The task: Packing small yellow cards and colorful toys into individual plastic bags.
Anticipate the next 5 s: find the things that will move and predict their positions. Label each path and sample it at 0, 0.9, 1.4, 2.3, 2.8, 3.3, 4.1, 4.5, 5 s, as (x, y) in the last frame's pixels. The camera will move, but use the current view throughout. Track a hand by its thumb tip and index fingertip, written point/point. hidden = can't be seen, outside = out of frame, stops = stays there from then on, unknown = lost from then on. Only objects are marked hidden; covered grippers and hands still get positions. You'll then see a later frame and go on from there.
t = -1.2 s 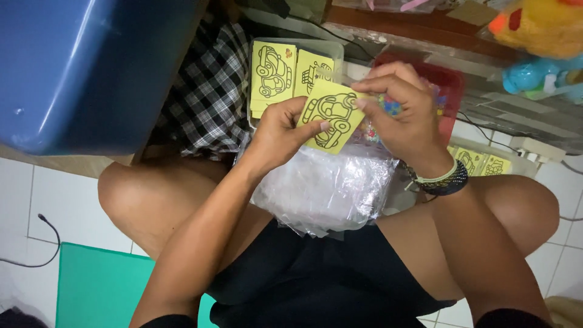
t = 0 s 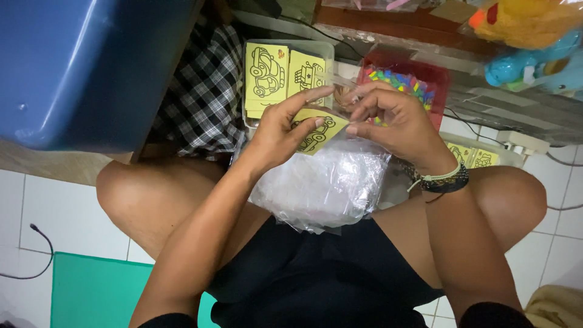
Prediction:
yellow car card in clear plastic bag: (319, 130) (304, 104) (306, 105) (331, 123) (307, 93) (302, 90) (320, 109) (328, 113) (324, 115)
small multicolored toy packet: hidden hidden (418, 94) (357, 99) (327, 107) (320, 104) (326, 122) (331, 126) (337, 129)
thin wooden stick: hidden hidden hidden hidden hidden hidden (380, 73) (354, 82) hidden
left hand: (324, 123)/(332, 91) (299, 105)/(299, 97) (300, 106)/(299, 96) (324, 126)/(323, 115) (301, 99)/(303, 88) (295, 94)/(295, 83) (312, 111)/(307, 110) (318, 117)/(313, 115) (318, 117)/(320, 110)
right hand: (345, 134)/(350, 115) (384, 133)/(407, 119) (427, 100)/(415, 85) (354, 105)/(348, 92) (364, 108)/(360, 92) (362, 105)/(353, 102) (384, 72)/(411, 54) (368, 79)/(373, 69) (343, 96)/(346, 63)

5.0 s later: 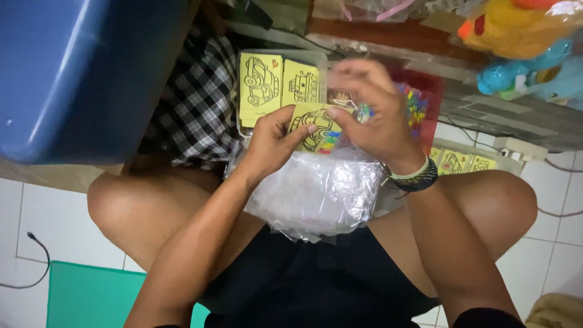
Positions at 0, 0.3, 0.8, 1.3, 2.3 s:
small multicolored toy packet: (329, 141) (329, 133) (337, 131) (331, 144) (333, 130)
left hand: (311, 130)/(313, 123) (312, 125)/(310, 119) (311, 126)/(312, 105) (306, 121)/(309, 94) (296, 115)/(293, 111)
right hand: (334, 110)/(336, 79) (338, 109)/(344, 90) (345, 104)/(339, 114) (348, 96)/(335, 99) (342, 107)/(342, 105)

